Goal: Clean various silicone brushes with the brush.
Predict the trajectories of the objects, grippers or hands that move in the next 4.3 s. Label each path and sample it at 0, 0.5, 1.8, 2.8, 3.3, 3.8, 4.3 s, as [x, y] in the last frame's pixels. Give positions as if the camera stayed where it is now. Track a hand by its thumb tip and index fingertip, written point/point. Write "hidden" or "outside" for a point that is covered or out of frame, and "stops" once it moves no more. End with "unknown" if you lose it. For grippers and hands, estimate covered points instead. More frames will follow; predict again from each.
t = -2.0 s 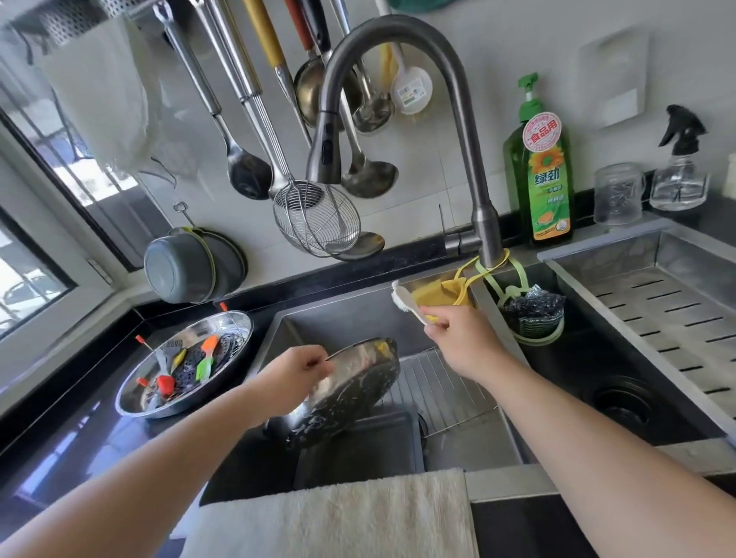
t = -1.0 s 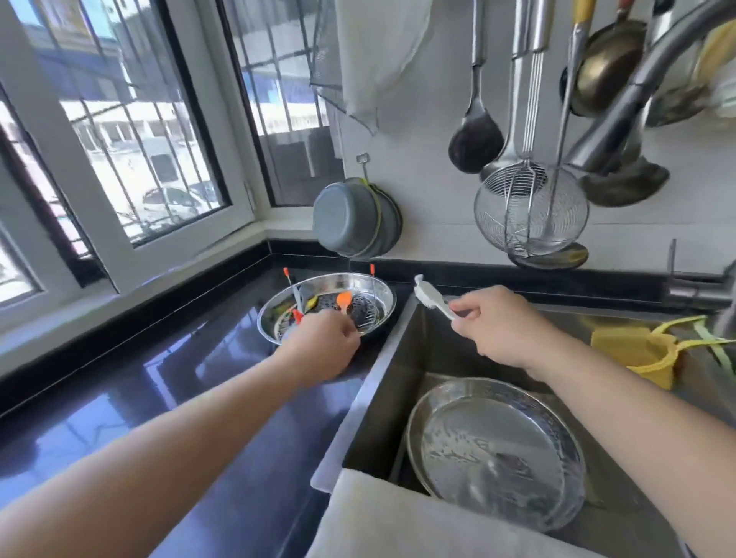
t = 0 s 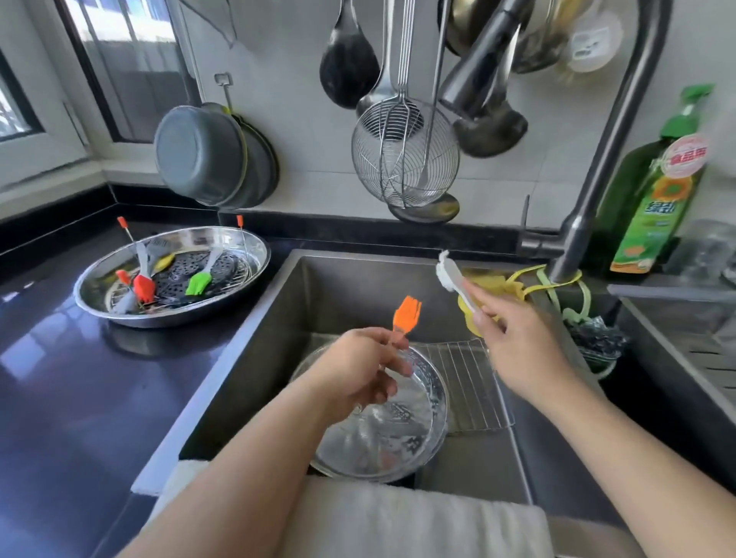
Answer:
small white scrubbing brush: [462, 289] [424, 317] [406, 336] [404, 324] [410, 307] [374, 343] [406, 325]
orange silicone brush with clear handle: [397, 336] [383, 334] [382, 345] [386, 327] [393, 308] [384, 288] [375, 298]
left hand: [387, 353]/[407, 346] [378, 354]/[398, 347] [393, 354]/[412, 331] [397, 354]/[413, 321] [388, 345]/[426, 301] [327, 276]/[397, 289] [369, 315]/[384, 312]
right hand: [478, 312]/[455, 274] [446, 335]/[417, 310] [437, 349]/[404, 322] [432, 346]/[401, 317] [434, 332]/[412, 297] [406, 360]/[373, 337] [433, 346]/[409, 313]

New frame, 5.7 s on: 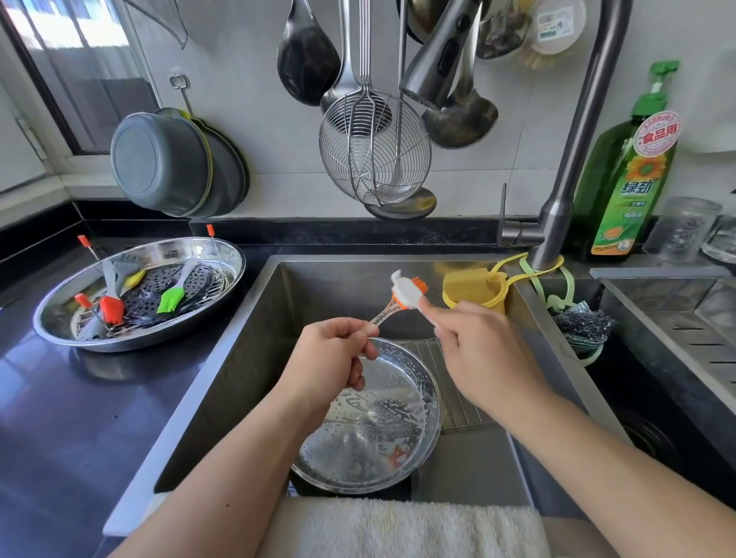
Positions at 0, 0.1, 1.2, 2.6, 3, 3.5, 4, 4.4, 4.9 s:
small white scrubbing brush: [419, 301] [424, 298] [421, 299] [386, 381] [401, 381] [330, 311] [336, 337] [347, 322] [439, 318]
orange silicone brush with clear handle: [379, 319] [379, 321] [379, 318] [360, 375] [372, 427] stops
green silicone brush with translucent handle: [178, 286] [178, 286] [178, 286] [178, 286] [178, 286] [178, 286] [186, 263] [194, 243] [396, 325]
left hand: [361, 335]/[377, 333] [358, 337]/[378, 334] [362, 336]/[378, 335] [352, 365]/[367, 374] [329, 393]/[333, 391] [255, 303]/[271, 310] [165, 288]/[159, 284] [180, 252]/[182, 262] [387, 359]/[398, 327]
right hand: [440, 321]/[418, 291] [447, 319]/[424, 291] [443, 320]/[420, 290] [405, 384]/[386, 368] [419, 389]/[401, 377] [344, 333]/[331, 326] [351, 353]/[336, 348] [361, 339]/[347, 332] [461, 340]/[438, 297]

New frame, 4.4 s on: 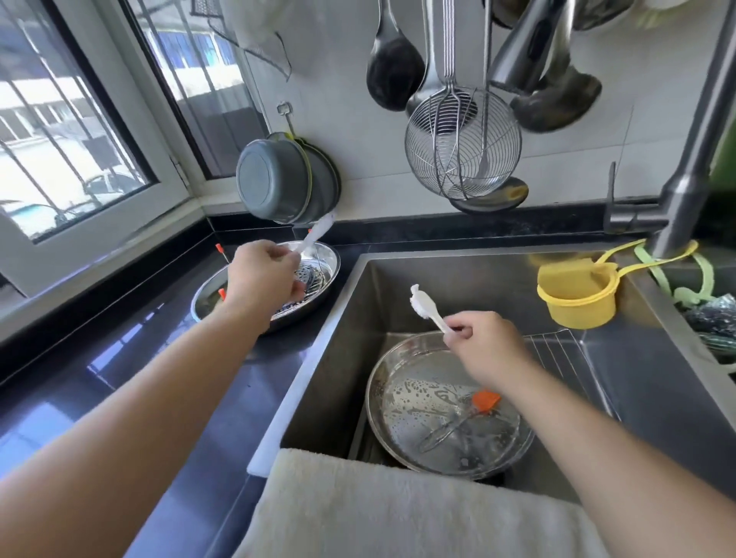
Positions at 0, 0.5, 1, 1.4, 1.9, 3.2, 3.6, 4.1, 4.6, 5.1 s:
small white scrubbing brush: [435, 315] [532, 311] [481, 336] [490, 321] [478, 342] [504, 317] [521, 309] [542, 296] [547, 297] [549, 302]
green silicone brush with translucent handle: [301, 245] [485, 318] [475, 305] [482, 291] [479, 281] [481, 324] [489, 336] [488, 339] [485, 340] [483, 348]
left hand: [292, 253]/[294, 261] [476, 352]/[487, 320] [473, 347]/[480, 300] [468, 361]/[489, 295] [463, 338]/[490, 285] [483, 360]/[500, 317] [486, 371]/[507, 332] [479, 375]/[505, 345] [472, 378]/[499, 344] [465, 384]/[495, 351]
right hand: [449, 331]/[435, 324] [558, 334]/[530, 289] [520, 352]/[479, 322] [527, 347]/[488, 311] [517, 358]/[478, 327] [542, 336]/[505, 305] [549, 331]/[517, 297] [570, 316]/[541, 279] [574, 320]/[545, 286] [578, 321]/[548, 288]

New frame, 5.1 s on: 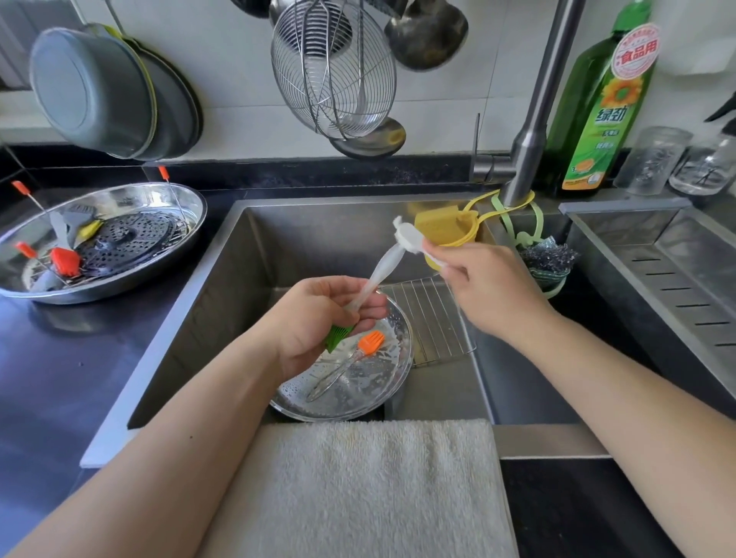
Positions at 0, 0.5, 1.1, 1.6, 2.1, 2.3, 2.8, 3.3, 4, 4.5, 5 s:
small white scrubbing brush: [421, 247] [391, 271] [355, 291] [372, 256] [412, 234] [394, 248] [388, 261] [391, 262] [384, 255] [363, 281] [345, 316]
green silicone brush with translucent handle: [362, 296] [361, 288] [351, 268] [349, 264] [359, 268] [351, 267] [359, 268] [365, 274] [358, 265] [351, 244] [336, 256]
left hand: [345, 333]/[373, 298] [357, 315]/[379, 288] [341, 293]/[361, 279] [356, 256]/[366, 274] [352, 274]/[374, 292] [347, 273]/[365, 291] [351, 275]/[373, 292] [358, 281]/[377, 300] [370, 302]/[390, 261] [337, 254]/[370, 233] [341, 265]/[363, 245]
right hand: [444, 265]/[420, 234] [418, 287]/[392, 255] [396, 304]/[359, 274] [402, 281]/[375, 241] [435, 255]/[413, 217] [423, 269]/[399, 235] [416, 280]/[389, 244] [417, 280]/[392, 245] [410, 280]/[384, 243] [395, 298]/[364, 266] [382, 322]/[342, 305]

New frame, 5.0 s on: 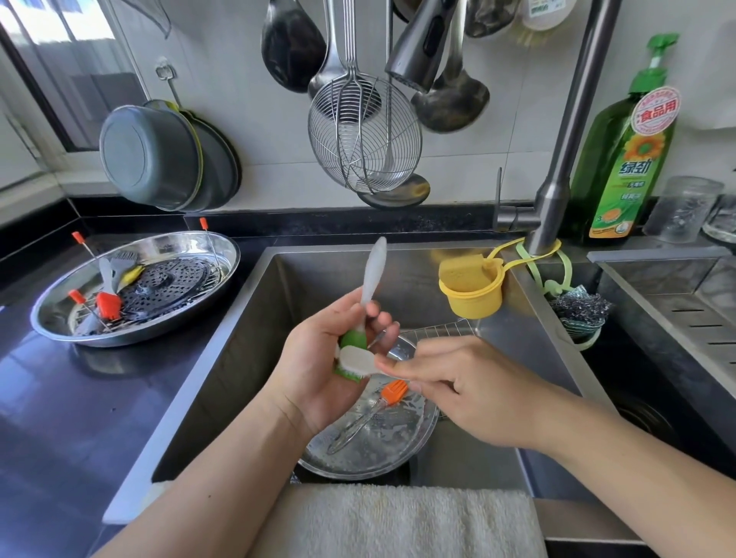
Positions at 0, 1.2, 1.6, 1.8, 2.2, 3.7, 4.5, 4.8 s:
small white scrubbing brush: [373, 366] [387, 329] [449, 282] [404, 320] [444, 296] [217, 282] [410, 285] [455, 283]
green silicone brush with translucent handle: [365, 305] [368, 297] [400, 322] [392, 322] [381, 323] [340, 394] [340, 394] hidden
red silicone brush with translucent handle: [108, 291] [108, 291] [108, 291] [108, 291] [108, 291] [107, 295] [324, 286] [370, 307]
left hand: [369, 313]/[391, 294] [338, 278]/[392, 288] [391, 332]/[411, 317] [383, 332]/[404, 326] [377, 330]/[395, 321] [123, 287]/[95, 303] [315, 298]/[317, 301] [365, 325]/[376, 323]
right hand: [410, 373]/[370, 355] [419, 349]/[389, 320] [470, 304]/[449, 270] [427, 340]/[402, 307] [461, 316]/[440, 289] [241, 286]/[211, 271] [429, 300]/[407, 261] [467, 304]/[453, 255]

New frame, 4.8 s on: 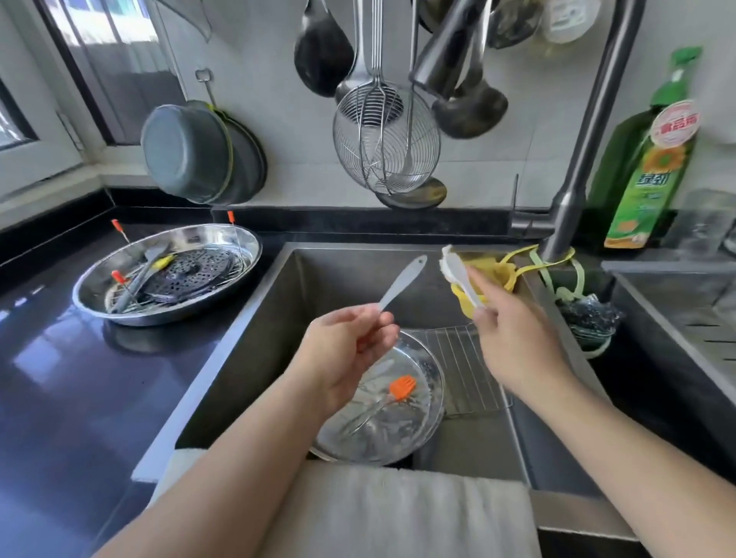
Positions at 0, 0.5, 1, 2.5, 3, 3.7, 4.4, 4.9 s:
small white scrubbing brush: [466, 284] [398, 307] [388, 321] [451, 284] [444, 289] [377, 333] [425, 302] [429, 305]
red silicone brush with translucent handle: [383, 303] [395, 287] [395, 293] [398, 311] [395, 316] [380, 300] [357, 320] [384, 319]
left hand: [377, 320]/[388, 318] [387, 329]/[404, 297] [388, 339]/[402, 296] [381, 331]/[396, 315] [385, 333]/[399, 318] [316, 274]/[392, 287] [360, 334]/[367, 304] [382, 324]/[394, 323]
right hand: [477, 305]/[465, 257] [427, 336]/[394, 296] [423, 347]/[386, 314] [474, 307]/[452, 269] [465, 311]/[442, 274] [411, 358]/[375, 326] [449, 327]/[428, 288] [450, 326]/[429, 286]

